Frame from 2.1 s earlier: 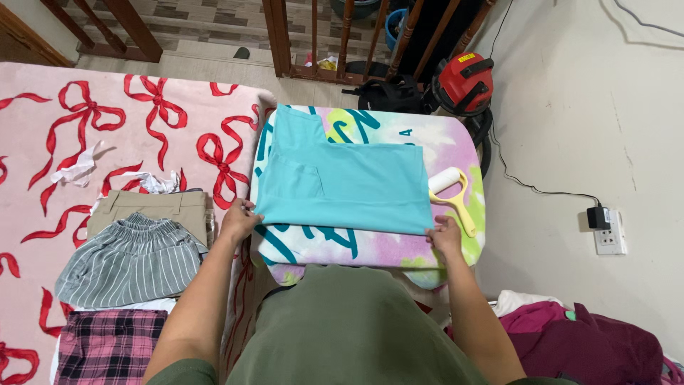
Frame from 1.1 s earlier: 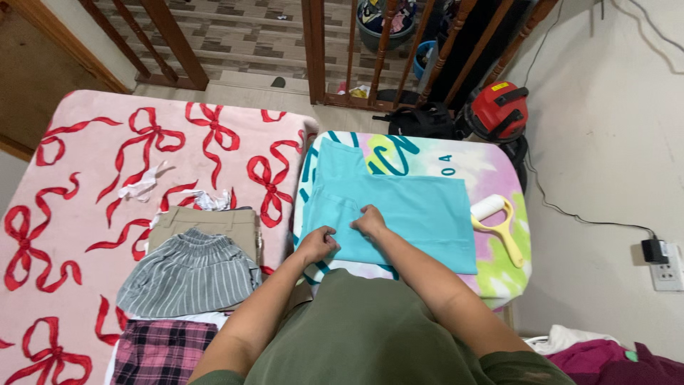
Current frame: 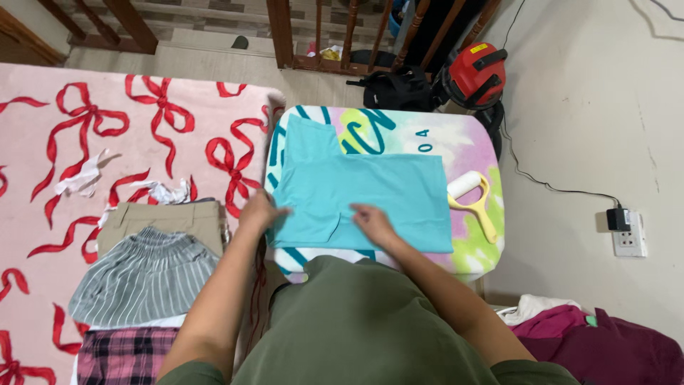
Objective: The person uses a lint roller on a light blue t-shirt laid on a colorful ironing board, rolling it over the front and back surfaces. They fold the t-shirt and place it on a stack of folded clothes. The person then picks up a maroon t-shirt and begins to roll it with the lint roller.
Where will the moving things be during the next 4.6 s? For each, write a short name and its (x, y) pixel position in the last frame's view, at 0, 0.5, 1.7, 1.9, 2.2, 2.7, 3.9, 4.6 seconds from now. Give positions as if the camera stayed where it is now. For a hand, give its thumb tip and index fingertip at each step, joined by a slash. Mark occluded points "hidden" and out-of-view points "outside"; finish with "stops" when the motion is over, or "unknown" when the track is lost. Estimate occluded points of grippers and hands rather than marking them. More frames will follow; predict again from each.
light blue t-shirt: (361, 198) (355, 200) (353, 224) (353, 223) (337, 224) (356, 221) (350, 217) (389, 222)
yellow lint roller: (471, 200) (471, 200) (476, 187) (426, 187) (360, 213) (470, 208) (447, 160) (456, 168)
left hand: (288, 212)/(268, 198) (289, 154)/(282, 158) (279, 208)/(263, 214) (280, 200)/(268, 206) (308, 215)/(304, 197) (323, 222)/(310, 194) (268, 213)/(267, 215) (369, 232)/(363, 210)
right hand: (355, 216)/(353, 203) (419, 161)/(415, 153) (481, 204)/(491, 192) (437, 195)/(447, 191) (375, 217)/(369, 197) (476, 212)/(477, 197) (452, 178)/(462, 165) (405, 221)/(406, 200)

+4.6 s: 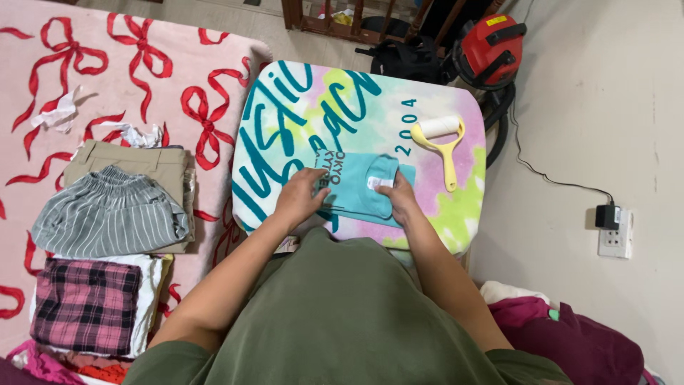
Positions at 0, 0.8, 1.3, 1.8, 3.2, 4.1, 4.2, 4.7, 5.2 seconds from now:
light blue t-shirt: (358, 186) (369, 193) (341, 188) (190, 313) outside stops
maroon t-shirt: (582, 349) (582, 349) (582, 349) (582, 349) (582, 349) (582, 349) (582, 349) (502, 288) (501, 289)
left hand: (332, 191)/(329, 169) (347, 170)/(349, 154) (320, 186)/(321, 184) outside/(110, 371) (191, 346)/(174, 315) (408, 342)/(413, 306) (422, 344)/(424, 305) (449, 340)/(457, 318) (437, 315)/(446, 293)
right hand: (378, 189)/(382, 169) (406, 215)/(414, 206) (339, 220)/(325, 222) (167, 353)/(151, 327) (228, 321)/(225, 304) (435, 351)/(440, 342) (442, 346)/(451, 340) (449, 346)/(453, 345) (451, 349)/(450, 347)

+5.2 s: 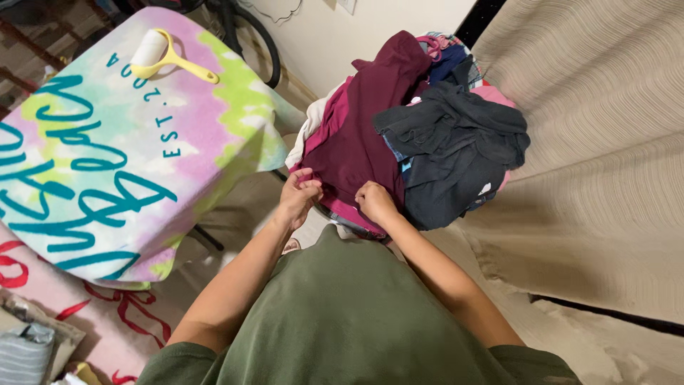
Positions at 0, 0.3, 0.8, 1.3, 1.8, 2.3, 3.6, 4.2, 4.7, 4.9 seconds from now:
maroon t-shirt: (363, 128) (362, 122) (349, 149) (335, 143) (308, 173) (292, 203) (82, 237) outside outside outside
left hand: (317, 189)/(310, 171) (335, 184)/(328, 161) (333, 84)/(335, 74) (313, 120)/(314, 98) (251, 145)/(287, 135) (279, 253)/(264, 234) outside/(15, 230) outside outside outside
right hand: (357, 197)/(356, 196) (365, 156)/(366, 157) (355, 221)/(354, 208) (344, 135)/(351, 106) (337, 165)/(331, 147) (353, 163)/(344, 162) (108, 133)/(110, 133) (171, 136)/(160, 114) outside (139, 43)/(128, 31)

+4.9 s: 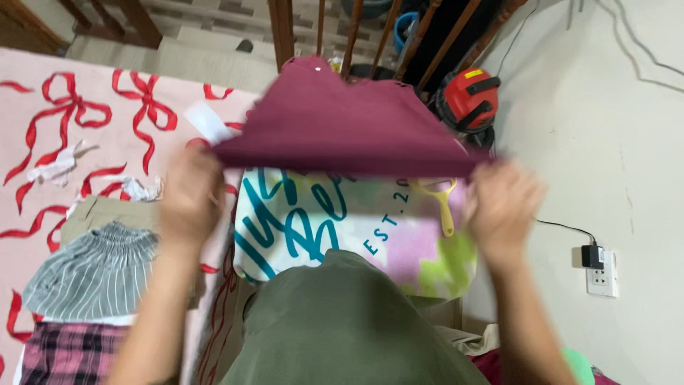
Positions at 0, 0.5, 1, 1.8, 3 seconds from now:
yellow lint roller: (439, 197) (439, 197) (439, 197) (441, 187) (369, 239)
maroon t-shirt: (347, 126) (350, 173) (351, 171) (349, 185) (351, 173)
left hand: (217, 174)/(218, 164) (269, 263)/(274, 235) (276, 214)/(278, 206) (270, 245)/(265, 237) (280, 238)/(265, 227)
right hand: (473, 190)/(478, 178) (408, 250)/(415, 239) (419, 235)/(417, 227) (441, 224)/(449, 219) (380, 247)/(376, 227)

